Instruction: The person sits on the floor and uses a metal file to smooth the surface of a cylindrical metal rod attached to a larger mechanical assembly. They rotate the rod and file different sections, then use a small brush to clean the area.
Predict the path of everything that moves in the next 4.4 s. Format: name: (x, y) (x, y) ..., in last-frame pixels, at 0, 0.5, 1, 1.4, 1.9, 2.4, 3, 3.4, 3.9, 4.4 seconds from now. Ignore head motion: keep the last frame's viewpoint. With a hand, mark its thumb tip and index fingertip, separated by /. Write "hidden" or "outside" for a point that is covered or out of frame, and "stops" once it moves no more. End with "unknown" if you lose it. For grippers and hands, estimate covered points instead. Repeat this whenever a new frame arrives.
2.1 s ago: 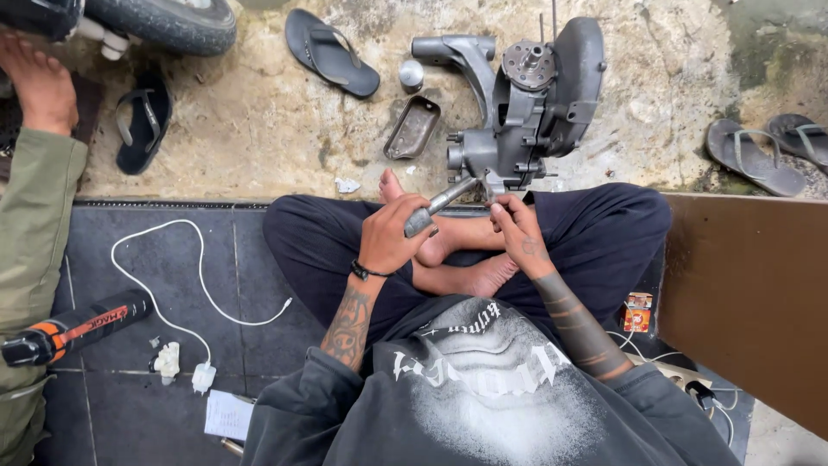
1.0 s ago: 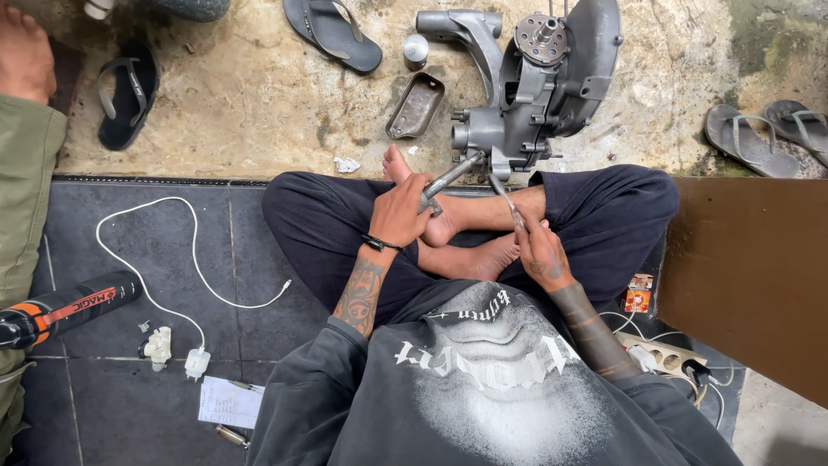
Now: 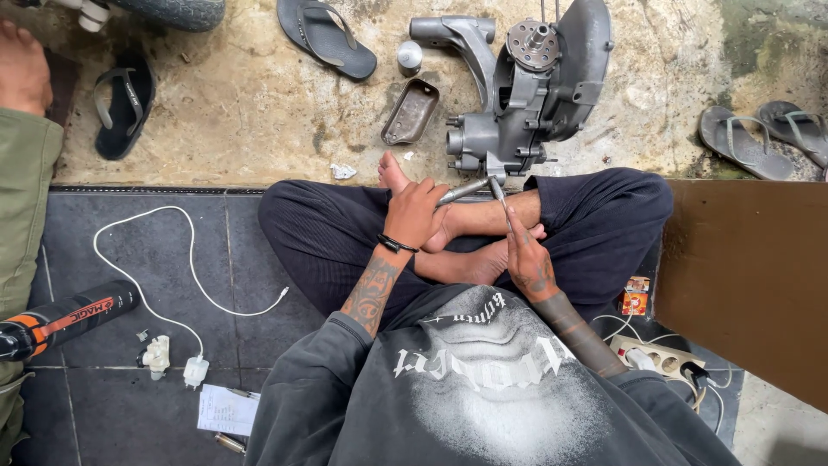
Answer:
metal hand file: (505, 207) (508, 208) (503, 209) (505, 212) (504, 203) (506, 211) (502, 204) (492, 204) (486, 188) (490, 186)
left hand: (449, 210)/(446, 191) (442, 208)/(441, 189) (446, 212)/(445, 194) (446, 210)/(446, 193) (439, 210)/(439, 192) (435, 206)/(437, 189) stops
right hand: (513, 236)/(510, 211) (514, 233)/(513, 206) (508, 234)/(507, 206) (510, 238)/(510, 211) (510, 231)/(509, 204) (515, 239)/(513, 215) (513, 234)/(510, 208) (499, 231)/(496, 207) (494, 215)/(489, 190) (497, 212)/(493, 185)

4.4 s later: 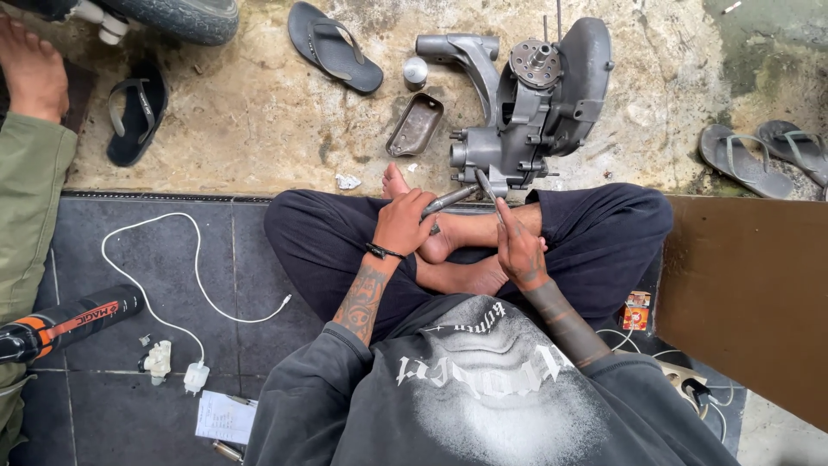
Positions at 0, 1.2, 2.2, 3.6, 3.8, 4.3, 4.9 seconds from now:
metal hand file: (493, 198) (494, 200) (498, 229) (500, 225) (492, 197) (496, 221) (497, 223)
right hand: (500, 224)/(496, 197) (498, 226)/(496, 200) (507, 254)/(503, 230) (511, 249)/(507, 225) (499, 223)/(497, 197) (505, 246)/(502, 222) (508, 249)/(503, 227)

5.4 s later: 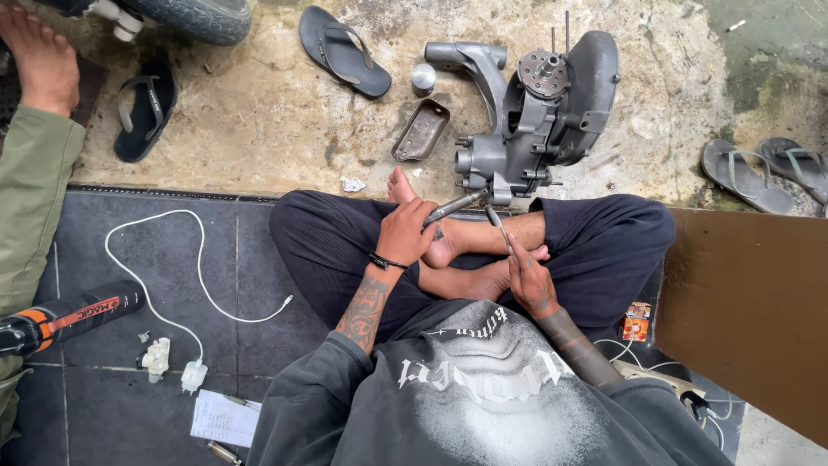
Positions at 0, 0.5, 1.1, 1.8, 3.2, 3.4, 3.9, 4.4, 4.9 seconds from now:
metal hand file: (503, 233) (502, 225) (497, 216) (502, 231) (501, 234) (502, 220) (504, 231) (501, 220) (500, 222)
right hand: (513, 259)/(510, 236) (506, 247)/(507, 222) (502, 240)/(503, 215) (509, 253)/(508, 229) (511, 258)/(510, 235) (511, 246)/(512, 223) (512, 254)/(512, 230) (506, 245)/(507, 222) (504, 246)/(507, 223)

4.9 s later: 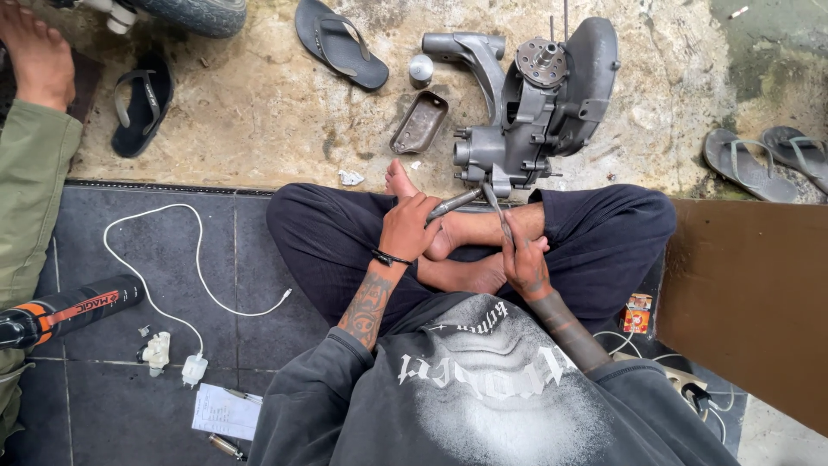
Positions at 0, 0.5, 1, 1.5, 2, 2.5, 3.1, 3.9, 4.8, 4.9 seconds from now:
metal shaft with forked bracket: (437, 211) (436, 210) (436, 212) (438, 208) (438, 207) (435, 206) (434, 207) (439, 207) (443, 220) (449, 223)
metal hand file: (499, 212) (500, 217) (515, 193) (506, 201) (488, 212) (487, 208) (471, 224) (497, 199) (516, 202) (485, 227)
left hand: (440, 218)/(438, 203) (439, 217)/(437, 204) (439, 220)/(436, 206) (438, 217)/(437, 204) (440, 219)/(437, 202) (437, 222)/(435, 196) (433, 222)/(433, 188) (441, 223)/(441, 181) (452, 223)/(440, 203) (463, 226)/(447, 202)
right hand: (504, 237)/(506, 214) (506, 242)/(508, 219) (522, 219)/(525, 192) (515, 225)/(511, 199) (496, 241)/(495, 218) (495, 236)/(492, 207) (483, 243)/(478, 229) (500, 221)/(500, 190) (524, 229)/(520, 204) (497, 245)/(488, 221)

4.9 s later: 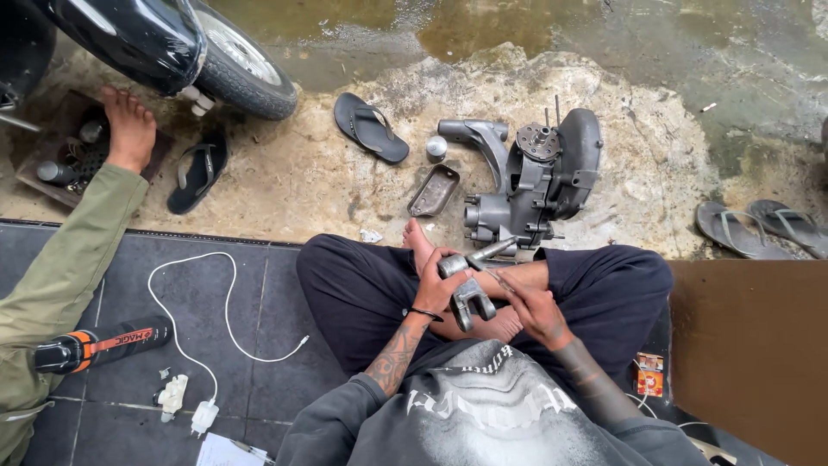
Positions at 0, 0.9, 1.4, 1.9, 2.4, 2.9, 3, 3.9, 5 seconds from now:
metal shaft with forked bracket: (459, 269) (441, 306) (438, 345) (424, 353) (437, 375) (447, 388) (449, 385) (433, 316) (476, 287)
metal hand file: (492, 273) (563, 260) (494, 349) (522, 341) (540, 370) (503, 421) (510, 390) (463, 290) (528, 247)
left hand: (471, 271)/(457, 251) (434, 300)/(447, 306) (423, 340)/(443, 346) (409, 350)/(431, 351) (423, 368)/(444, 377) (441, 390)/(463, 387) (443, 389)/(464, 386) (423, 318)/(437, 323) (455, 276)/(480, 274)
right hand: (502, 290)/(494, 268) (580, 277)/(575, 263) (522, 344)/(515, 337) (554, 352)/(547, 348) (572, 378)/(563, 380) (534, 419)/(527, 414) (540, 394)/(534, 394) (486, 291)/(477, 284) (512, 250)/(503, 253)

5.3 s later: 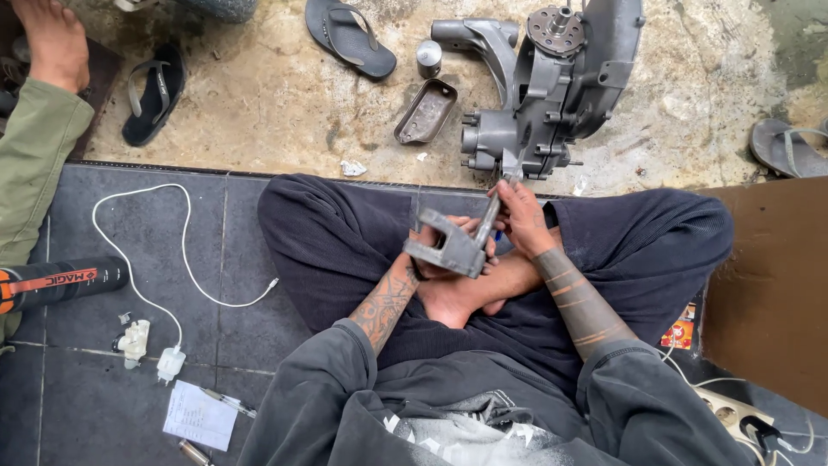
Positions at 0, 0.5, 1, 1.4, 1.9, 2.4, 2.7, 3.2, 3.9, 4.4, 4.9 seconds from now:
metal shaft with forked bracket: (475, 242) (457, 229) (453, 233) (456, 233) (458, 228) stops
metal hand file: (508, 176) (474, 189) (485, 191) (493, 179) (498, 175) (495, 177) (484, 184) (485, 182) (490, 177) (495, 172) (496, 172)
left hand: (469, 217)/(497, 227) (444, 212)/(482, 203) (433, 221)/(482, 210) (436, 220)/(483, 213) (444, 217)/(482, 207) (446, 219)/(480, 206) (450, 220)/(480, 207) (453, 221)/(480, 206) stops
right hand: (500, 180)/(488, 192) (489, 186)/(485, 196) (500, 186)/(497, 191) (508, 179)/(508, 181) (509, 175)/(510, 179) (505, 177)/(507, 184) (499, 178)/(498, 186) (500, 176)/(497, 185) (503, 176)/(505, 183) (509, 173)/(512, 180) (510, 174)/(514, 179)

